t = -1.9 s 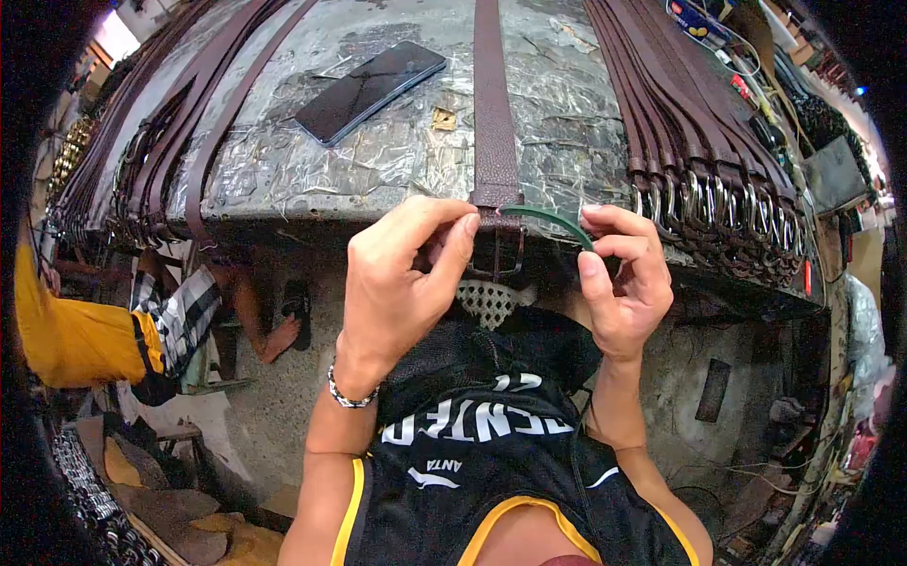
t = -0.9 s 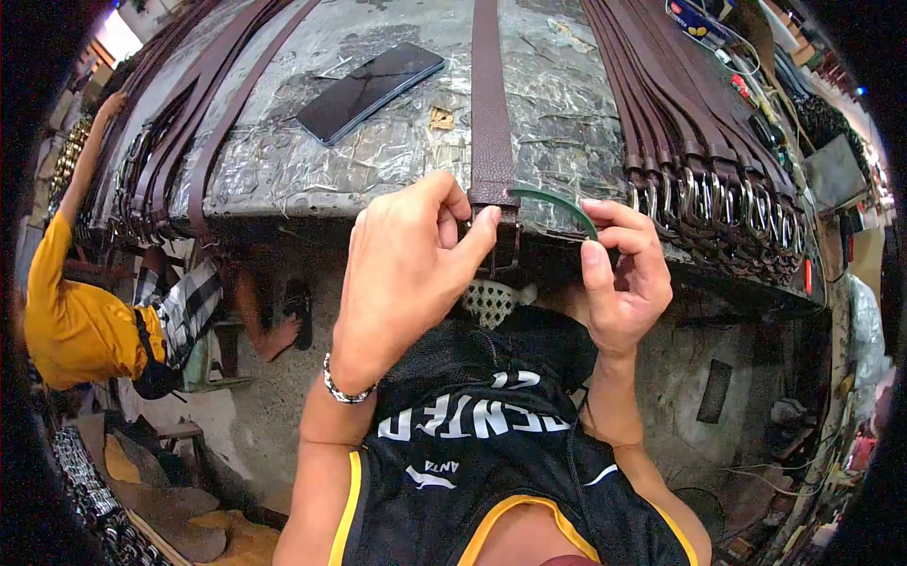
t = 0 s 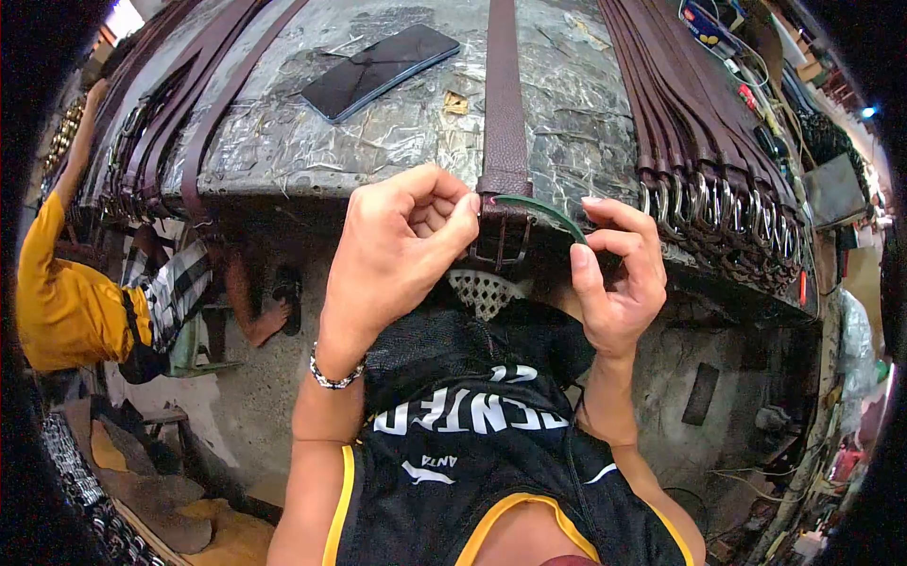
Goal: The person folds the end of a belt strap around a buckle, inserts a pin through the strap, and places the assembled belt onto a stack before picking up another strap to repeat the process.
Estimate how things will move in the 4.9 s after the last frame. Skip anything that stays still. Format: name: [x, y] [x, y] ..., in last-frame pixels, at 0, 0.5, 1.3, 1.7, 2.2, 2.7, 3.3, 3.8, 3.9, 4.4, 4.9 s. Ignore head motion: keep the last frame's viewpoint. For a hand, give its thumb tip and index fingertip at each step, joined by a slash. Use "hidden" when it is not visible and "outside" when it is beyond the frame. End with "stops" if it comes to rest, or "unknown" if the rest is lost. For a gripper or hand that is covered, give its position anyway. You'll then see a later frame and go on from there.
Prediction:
curved green incense stick: [546, 208] [542, 208] [541, 207] [547, 206] [544, 207] [580, 191] [632, 259] [638, 242] [617, 225] [577, 202] [575, 201]
left hand: [475, 202]/[467, 210] [471, 200]/[465, 209] [476, 197]/[470, 207] [443, 201]/[433, 216] [427, 244]/[419, 233] [466, 241]/[486, 202] [520, 223]/[530, 183] [491, 217]/[498, 201] [491, 213]/[498, 198] [492, 208]/[494, 197] [490, 206]/[489, 199]
right hand: [573, 245]/[588, 241] [571, 245]/[585, 241] [569, 245]/[584, 240] [573, 243]/[588, 238] [571, 245]/[584, 237] [601, 236]/[610, 230] [673, 268]/[671, 258] [681, 267]/[679, 255] [663, 255]/[664, 243] [615, 228]/[623, 222] [615, 228]/[622, 220]

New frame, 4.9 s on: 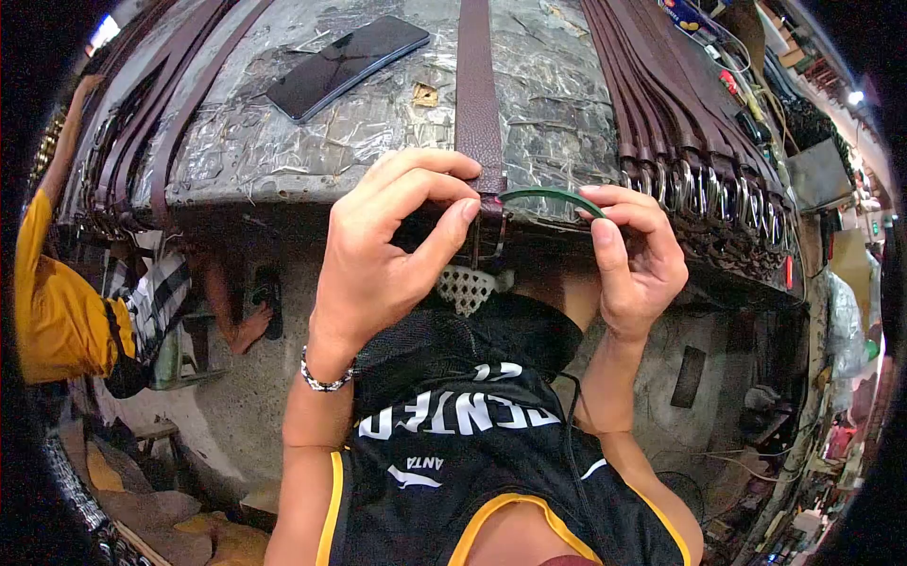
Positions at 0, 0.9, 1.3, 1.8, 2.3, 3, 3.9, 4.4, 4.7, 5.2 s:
curved green incense stick: [553, 194] [675, 183] [644, 193] [583, 232] [546, 244] [579, 225] [561, 221] [599, 234] stops
brown leather belt with buckle: [476, 85] [498, 70] [539, 96] [534, 106] [533, 113] [528, 110] [528, 109] [543, 123] stops
left hand: [462, 204]/[461, 196] [504, 252]/[476, 238] [482, 269]/[474, 279] [474, 244]/[466, 238] [466, 264]/[463, 256] [510, 252]/[472, 241] [509, 240]/[470, 239] [491, 254]/[494, 211] [506, 270]/[534, 246] [501, 269]/[529, 256]
right hand: [595, 221]/[603, 213] [674, 244]/[676, 225] [665, 246]/[664, 234] [614, 274]/[625, 266] [587, 277]/[599, 269] [604, 263]/[615, 257] [590, 260]/[602, 250] [627, 269]/[636, 262] [632, 274]/[640, 266] [624, 273]/[634, 262]

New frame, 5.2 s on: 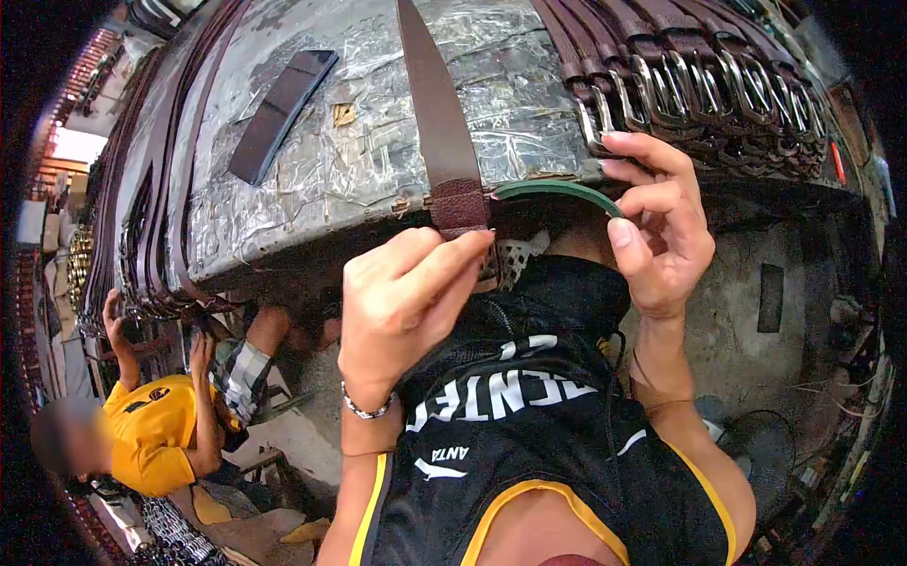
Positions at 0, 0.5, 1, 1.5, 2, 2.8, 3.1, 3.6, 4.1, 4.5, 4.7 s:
curved green incense stick: [561, 187] [546, 212] [546, 213] [566, 163] [550, 188] [566, 182] [553, 203] [501, 176] [499, 156] stops
brown leather belt with buckle: [435, 96] [435, 99] [433, 100] [436, 92] [431, 89] [416, 85] [402, 72] [385, 58] [328, 8] outside outside
left hand: [465, 254]/[482, 233] [440, 262]/[444, 246] [442, 259]/[444, 248] [501, 210]/[449, 227] [470, 222]/[459, 226] [410, 249]/[400, 261] [417, 250]/[404, 247] [380, 269]/[363, 301] [327, 270]/[303, 306] [417, 252]/[364, 286] [398, 27]/[412, 117]
right hand: [608, 218]/[615, 202] [599, 232]/[603, 220] [595, 238]/[602, 220] [606, 211]/[617, 196] [598, 220]/[607, 204] [613, 215]/[619, 197] [627, 176]/[623, 151] [532, 126]/[522, 107] [521, 100]/[508, 84] [340, 134]/[338, 64] outside

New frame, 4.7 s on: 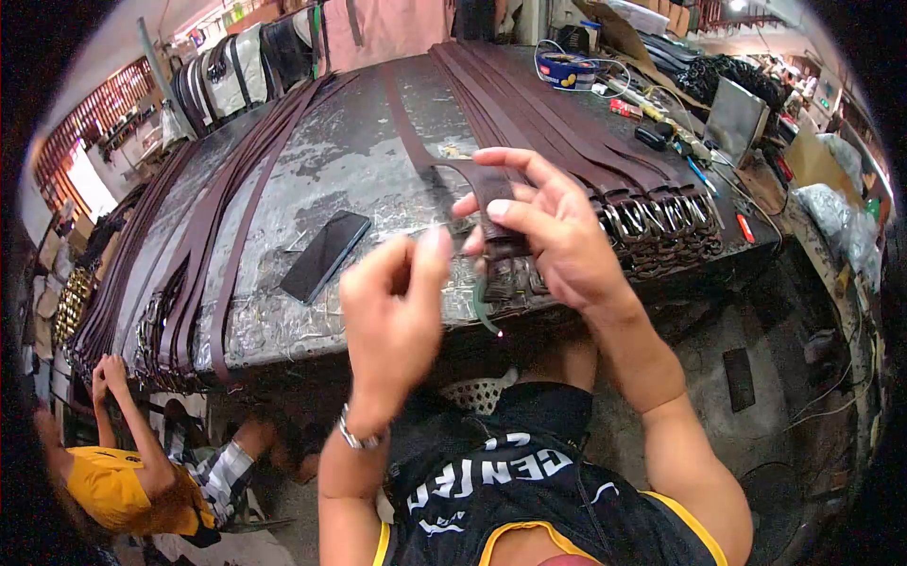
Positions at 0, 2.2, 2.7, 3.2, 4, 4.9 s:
brown leather belt with buckle: [422, 160] [625, 171] [659, 181] [710, 241] [678, 205] [583, 146]
left hand: [451, 238]/[448, 272] outside [639, 139]/[628, 112] [682, 230]/[696, 215] [639, 195]/[661, 178] [533, 128]/[562, 116]
right hand: [492, 207]/[476, 161] [775, 369]/[773, 369] [757, 321]/[739, 308] [812, 398]/[799, 378] [796, 379]/[786, 357] [683, 217]/[658, 179]

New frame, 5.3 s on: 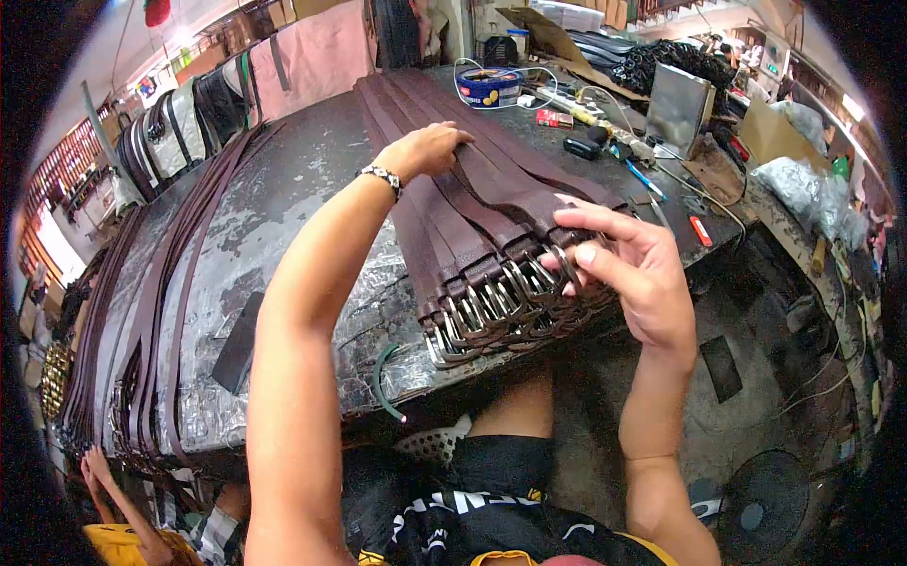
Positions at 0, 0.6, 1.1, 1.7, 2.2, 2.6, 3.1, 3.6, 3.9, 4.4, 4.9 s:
brown leather belt with buckle: [485, 167] [479, 200] [442, 163] [442, 187] [445, 189] [456, 202] [452, 195] [444, 191] [444, 191] hidden hidden
brown leather belt with buckle: [188, 286] [188, 286] [188, 286] [188, 286] [188, 286] [188, 286] [188, 286] [188, 286] [188, 286] [188, 286] [137, 396]
left hand: [440, 152]/[468, 136] [447, 179]/[466, 161] [416, 154]/[422, 143] [420, 173]/[444, 155] [417, 179]/[442, 157] [428, 196]/[454, 177] [426, 197]/[453, 170] [378, 204]/[418, 168] [250, 284]/[274, 240] [147, 445]/[132, 415] [165, 441]/[172, 468]
right hand: [581, 249]/[561, 216] [599, 324]/[574, 281] [521, 231]/[509, 202] [526, 341]/[514, 278] [521, 302]/[519, 270] [534, 309]/[533, 289] [531, 309]/[527, 278] [536, 313]/[529, 280] [537, 307]/[530, 283] [540, 299]/[529, 277] [566, 315]/[557, 267]

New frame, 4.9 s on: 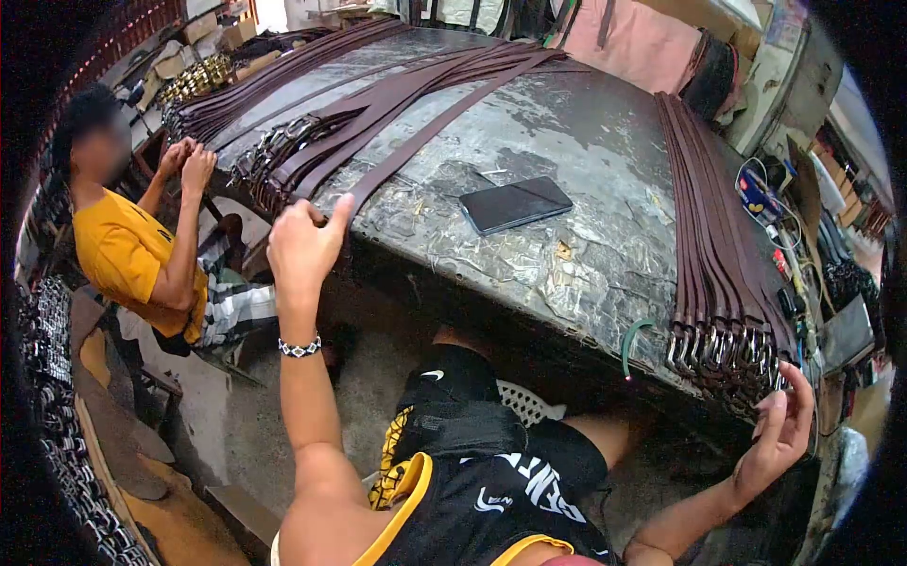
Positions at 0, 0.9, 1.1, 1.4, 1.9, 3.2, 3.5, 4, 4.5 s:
brown leather belt with buckle: [418, 141] [638, 140] [665, 170] [616, 226] [558, 240] hidden [585, 244] [597, 189] [590, 204]
left hand: [346, 203]/[316, 228] [625, 165]/[619, 154] [582, 288]/[582, 276] [333, 464]/[380, 464] [328, 472]/[351, 472] unknown
right hand: [779, 395]/[792, 367] [633, 74]/[606, 75] [662, 98]/[648, 96] [655, 135]/[642, 135] [629, 151]/[622, 143] unknown

